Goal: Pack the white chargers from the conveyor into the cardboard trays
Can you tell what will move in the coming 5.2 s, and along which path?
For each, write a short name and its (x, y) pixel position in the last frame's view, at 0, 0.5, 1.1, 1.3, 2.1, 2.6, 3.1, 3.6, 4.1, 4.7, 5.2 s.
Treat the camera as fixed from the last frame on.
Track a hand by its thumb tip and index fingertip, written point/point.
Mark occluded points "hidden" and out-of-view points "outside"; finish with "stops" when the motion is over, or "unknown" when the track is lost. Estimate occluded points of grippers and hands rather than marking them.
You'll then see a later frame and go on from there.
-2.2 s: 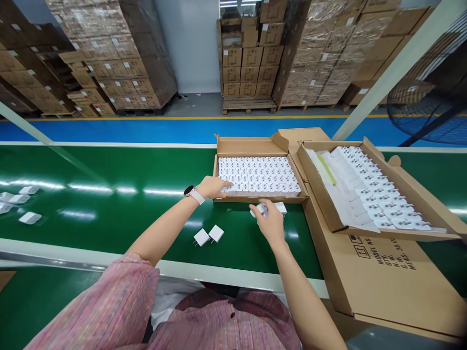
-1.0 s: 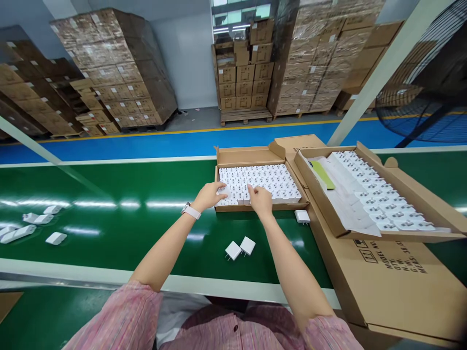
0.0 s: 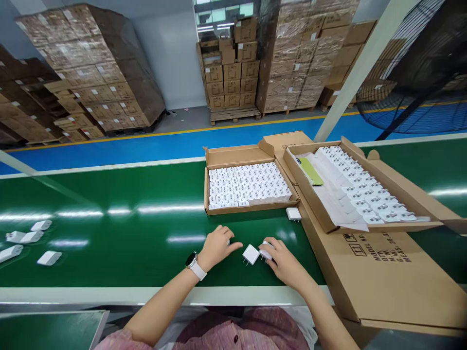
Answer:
cardboard tray full of chargers: (248, 184) (248, 184) (248, 184) (248, 184) (248, 184) (248, 184) (248, 184) (248, 184) (248, 184) (249, 184) (226, 205)
white charger: (251, 254) (251, 254) (251, 254) (267, 252) (264, 199) (267, 202) (267, 202) hidden hidden hidden hidden
white charger: (266, 251) (268, 206) (260, 203) (253, 202) hidden hidden hidden hidden hidden hidden hidden
white charger: (293, 214) (293, 214) (293, 214) (293, 214) (293, 214) (293, 213) (286, 217) (277, 194) (278, 199) hidden hidden
white charger: (228, 240) (240, 248) (256, 257) (247, 252) (239, 240) (236, 241) (237, 241) (236, 238) (241, 237) hidden hidden
left hand: (239, 247)/(234, 242) (269, 266)/(261, 252) (263, 263)/(261, 253) (253, 251)/(253, 244) (245, 242)/(242, 234) (243, 241)/(241, 234) (243, 242)/(241, 234) (243, 240)/(240, 235) (231, 241)/(241, 230) (211, 204)/(209, 205) (182, 222)/(182, 230)
right hand: (271, 262)/(259, 254) (265, 204)/(271, 197) (258, 210)/(259, 207) (275, 257)/(267, 241) (266, 198)/(270, 202) (289, 220)/(291, 210) (288, 221)/(290, 213) (277, 200)/(275, 197) (247, 241)/(242, 236) (293, 205)/(291, 196) (289, 201)/(286, 194)

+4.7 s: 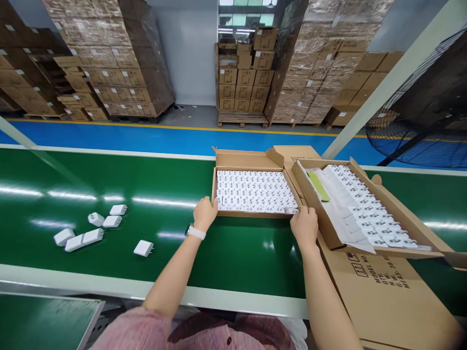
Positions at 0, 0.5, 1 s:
cardboard tray full of chargers: (255, 191) (231, 208) (231, 212)
left hand: (216, 205)/(213, 205) (185, 219)/(183, 226) (183, 199)/(195, 202)
right hand: (297, 217)/(295, 207) (294, 212)/(290, 205) (281, 211)/(274, 205)

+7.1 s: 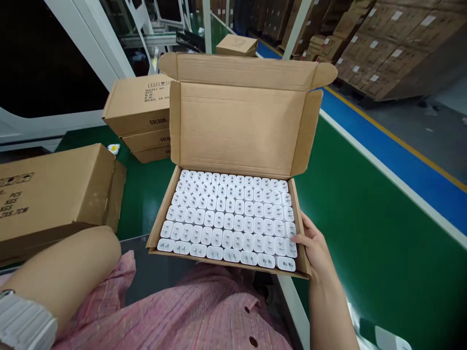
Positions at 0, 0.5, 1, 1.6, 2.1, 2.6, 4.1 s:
cardboard tray full of chargers: (230, 209) (230, 211) (235, 209) (211, 170) (211, 178) (212, 192) (216, 193)
right hand: (291, 238)/(295, 209) (292, 237)/(296, 209) (294, 231)/(293, 204) (260, 145)/(263, 140) unknown

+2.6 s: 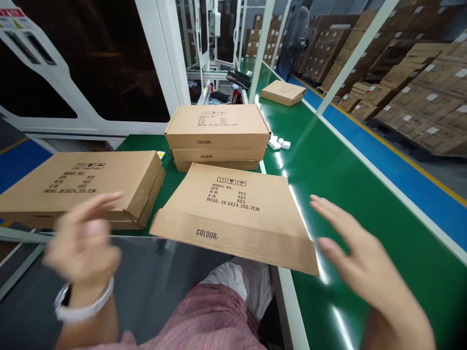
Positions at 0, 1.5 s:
left hand: (145, 212)/(149, 189) (171, 226)/(172, 222)
right hand: (310, 236)/(305, 207) (290, 262)/(295, 256)

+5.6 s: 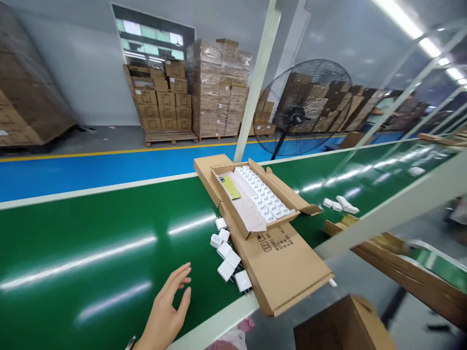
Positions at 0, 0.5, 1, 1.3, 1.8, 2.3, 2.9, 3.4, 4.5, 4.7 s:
cardboard tray with foam lining: hidden hidden (40, 282) (112, 221) (157, 234) (151, 232) (161, 234) (166, 229) stops
thin white foam sheet: hidden hidden hidden hidden hidden (148, 188) (157, 205) (157, 236) (163, 237) (163, 237)
white charger: hidden hidden hidden hidden hidden hidden hidden hidden (151, 308) (206, 298)
left hand: (187, 288)/(192, 266) (235, 349)/(249, 319) (73, 327)/outside (120, 299)/(119, 262) (98, 304)/(121, 274) (120, 177)/(93, 157) (152, 227)/(162, 214) (134, 256)/(140, 254) (141, 310)/(141, 311) (153, 303)/(146, 315)

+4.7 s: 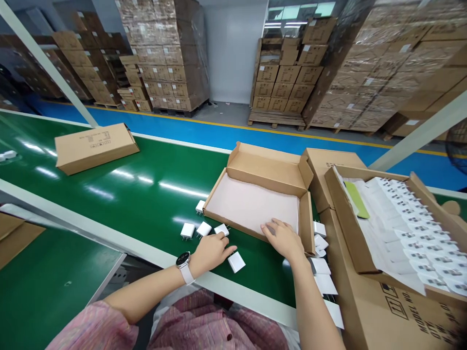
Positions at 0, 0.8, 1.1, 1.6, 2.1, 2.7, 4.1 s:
white charger: (236, 262) (236, 262) (236, 262) (236, 262) (236, 262) (236, 262) (282, 278)
white charger: (221, 230) (234, 256) (247, 267) (286, 197) (299, 201) (303, 200) (303, 200)
white charger: (204, 229) (221, 240) (229, 243) (229, 243) (229, 243) (229, 243) (269, 266)
white charger: (188, 230) (188, 230) (188, 230) (188, 230) (188, 230) (241, 252) (260, 258)
left hand: (234, 247)/(225, 249) (221, 250)/(235, 241) (237, 283)/(257, 264) (287, 211)/(284, 199) (299, 210)/(300, 197) (243, 269)/(251, 256) (267, 280)/(276, 264)
right hand: (262, 228)/(264, 226) (264, 229)/(265, 226) (264, 229)/(265, 226) (259, 231)/(260, 228) (259, 228)/(268, 225) (274, 228)/(270, 225) (284, 292)/(286, 275)

